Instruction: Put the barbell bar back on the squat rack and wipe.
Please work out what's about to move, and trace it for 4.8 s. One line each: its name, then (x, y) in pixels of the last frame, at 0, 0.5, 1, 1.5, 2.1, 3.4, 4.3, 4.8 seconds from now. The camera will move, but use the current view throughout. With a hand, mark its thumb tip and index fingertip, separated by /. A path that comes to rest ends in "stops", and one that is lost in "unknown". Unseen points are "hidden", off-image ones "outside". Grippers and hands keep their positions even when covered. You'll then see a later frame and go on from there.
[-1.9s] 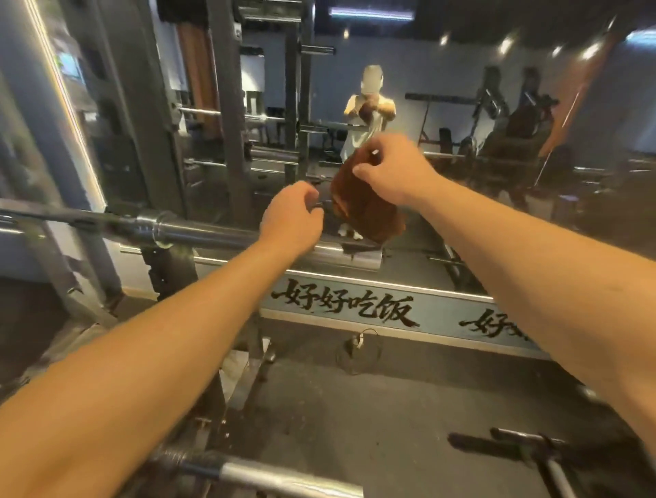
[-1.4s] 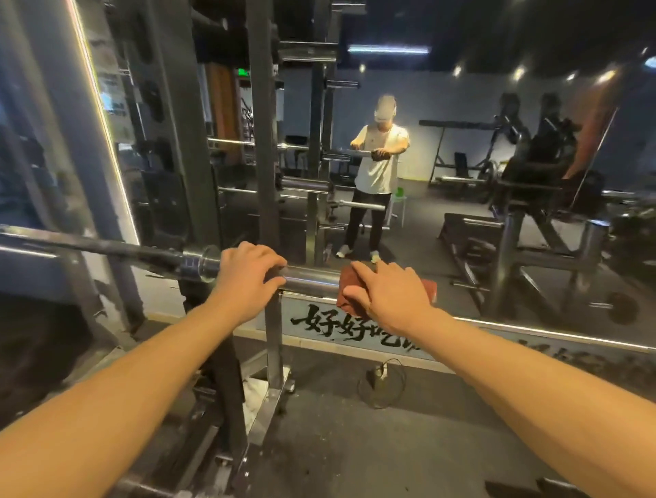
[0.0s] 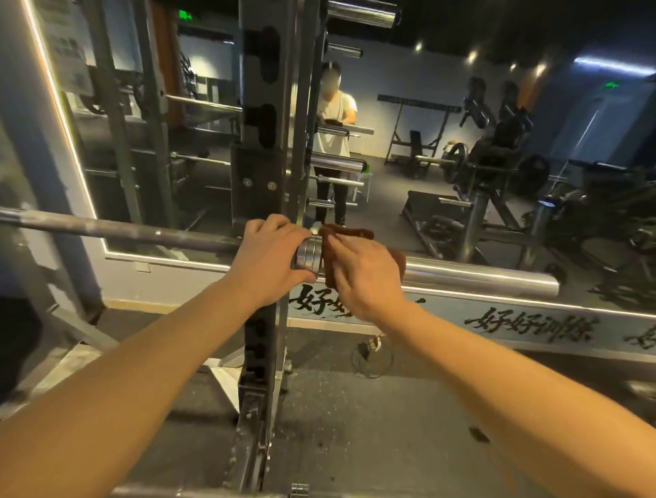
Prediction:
reddish-brown cleaning cloth: (359, 255) (364, 255) (366, 254) (368, 257) (406, 268) (474, 275) (427, 270) (475, 278)
left hand: (319, 272)/(312, 226) (321, 268)/(316, 224) (326, 282)/(316, 240) (328, 281)/(325, 234) (333, 271)/(326, 239) (328, 286)/(318, 237) (327, 280)/(314, 244) (322, 289)/(317, 236)
right hand: (336, 261)/(333, 250) (338, 270)/(334, 248) (335, 266)/(335, 245) (333, 237)/(334, 245) (372, 260)/(376, 247) (450, 269)/(447, 254) (393, 261)/(395, 243) (446, 298)/(447, 255)

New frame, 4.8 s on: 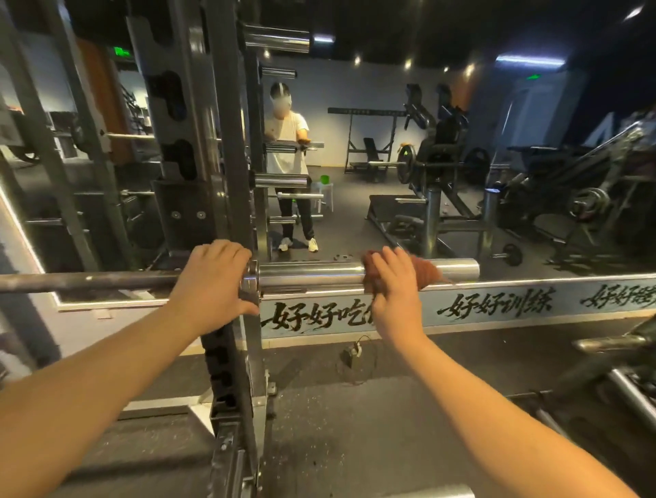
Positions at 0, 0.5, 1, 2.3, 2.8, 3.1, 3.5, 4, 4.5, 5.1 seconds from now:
reddish-brown cleaning cloth: (405, 272) (306, 272) (444, 272) (329, 270) (255, 272) (257, 262) (251, 264) (272, 263) (245, 263) (251, 257)
left hand: (263, 306)/(253, 256) (264, 291)/(252, 273) (266, 305)/(251, 260) (266, 282)/(249, 261) (249, 277)/(232, 271) (249, 277)/(230, 268) (247, 275)/(230, 267) (252, 280)/(233, 266) (251, 285)/(231, 265) (245, 280)/(226, 267)
right hand: (383, 295)/(377, 255) (268, 290)/(272, 259) (413, 268)/(413, 251) (288, 272)/(292, 253) (247, 266)/(233, 257) (218, 245)/(237, 267) (249, 263)/(239, 259) (247, 251)/(259, 261) (240, 254)/(240, 263) (244, 276)/(238, 265)

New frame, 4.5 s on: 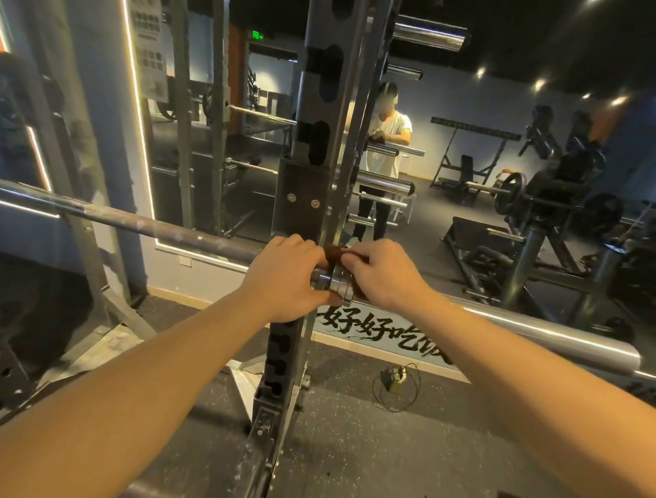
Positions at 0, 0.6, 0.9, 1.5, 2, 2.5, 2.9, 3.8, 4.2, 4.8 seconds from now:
reddish-brown cleaning cloth: (346, 267) (357, 263) (369, 271) (351, 268) (362, 261) (359, 269) (353, 272) outside outside outside
left hand: (346, 292)/(329, 264) (342, 285)/(324, 264) (347, 289)/(327, 265) (346, 288)/(327, 267) (342, 282)/(326, 263) (347, 283)/(327, 263) (344, 290)/(326, 266) (303, 492)/(290, 421) outside outside
right hand: (345, 256)/(340, 265) (345, 282)/(339, 267) (346, 250)/(352, 263) (350, 252)/(346, 264) (347, 281)/(343, 272) (354, 248)/(351, 261) (350, 256)/(348, 267) (328, 456)/outside outside outside

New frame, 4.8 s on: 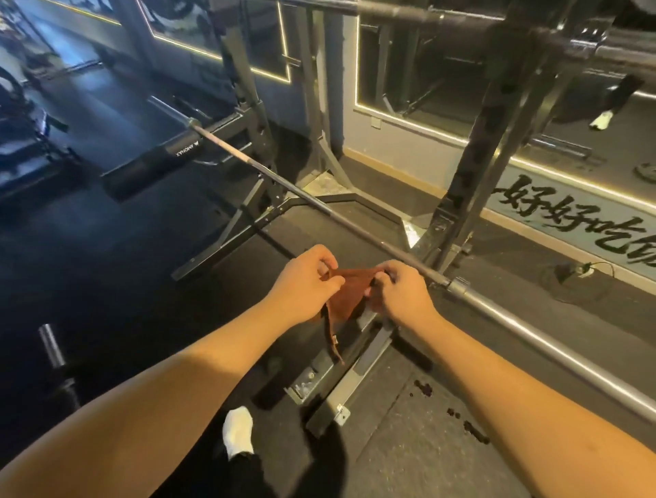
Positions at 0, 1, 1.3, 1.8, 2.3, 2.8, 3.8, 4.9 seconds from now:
reddish-brown cleaning cloth: (348, 298) (375, 85) (492, 20) (521, 35) (522, 36) (513, 28) (474, 16) (413, 62)
left hand: (343, 279)/(337, 270) (366, 62)/(369, 63) (422, 4)/(426, 5) (452, 10)/(451, 16) (453, 18)/(448, 16) (452, 18)/(446, 13) (430, 15)/(427, 18) (425, 14)/(423, 11)
right hand: (376, 275)/(367, 277) (405, 58)/(423, 63) outside (521, 9)/(519, 10) (512, 11)/(510, 15) (507, 18)/(499, 11) (472, 19)/(466, 14) (446, 22)/(470, 6)

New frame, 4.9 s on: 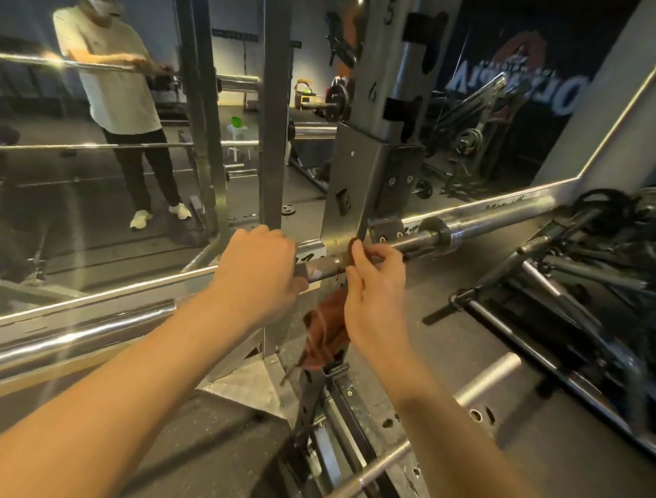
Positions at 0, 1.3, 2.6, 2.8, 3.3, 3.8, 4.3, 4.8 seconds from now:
reddish-brown cleaning cloth: (330, 323) (368, 310) (343, 319) (377, 309) (398, 291) (362, 292) (350, 297) (330, 303)
left hand: (312, 271)/(289, 263) (310, 269)/(289, 258) (308, 268)/(290, 257) (308, 267)/(291, 253) (312, 269)/(292, 254) (312, 273)/(292, 261) (281, 283)/(259, 276) (283, 284)/(259, 280)
right hand: (346, 268)/(353, 242) (366, 252)/(361, 238) (344, 253)/(337, 246) (364, 243)/(352, 240) (375, 237)/(359, 240) (328, 246)/(311, 250) (336, 254)/(319, 247) (290, 258)/(273, 262)

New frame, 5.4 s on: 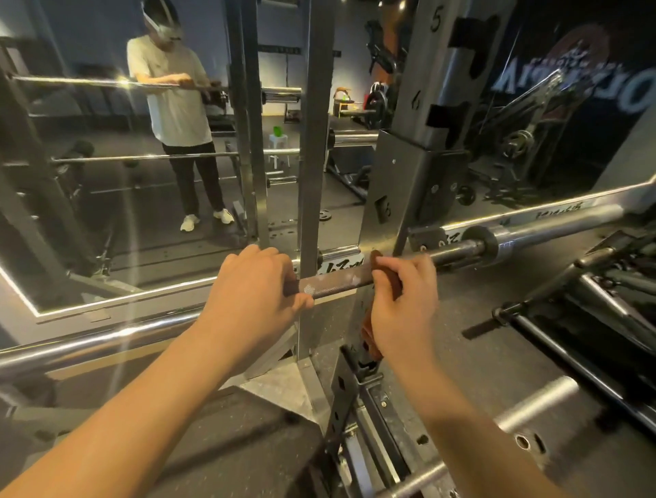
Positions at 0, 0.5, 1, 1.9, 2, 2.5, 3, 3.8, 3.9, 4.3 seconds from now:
reddish-brown cleaning cloth: (375, 318) (334, 353) (344, 329) (353, 353) (375, 338) (354, 335) (369, 321) (372, 319) (362, 319) (355, 320)
left hand: (320, 292)/(297, 288) (317, 293)/(291, 286) (316, 292)/(289, 279) (318, 292)/(291, 278) (317, 291)/(291, 279) (318, 297)/(289, 288) (316, 298)/(291, 287) (287, 294)/(262, 289) stops
right hand: (375, 272)/(374, 260) (350, 284)/(349, 273) (358, 274)/(367, 264) (358, 282)/(356, 277) (373, 274)/(369, 268) (349, 281)/(344, 278) (355, 272)/(346, 267) (326, 268)/(319, 274) (308, 264)/(306, 273) (306, 266)/(300, 277)

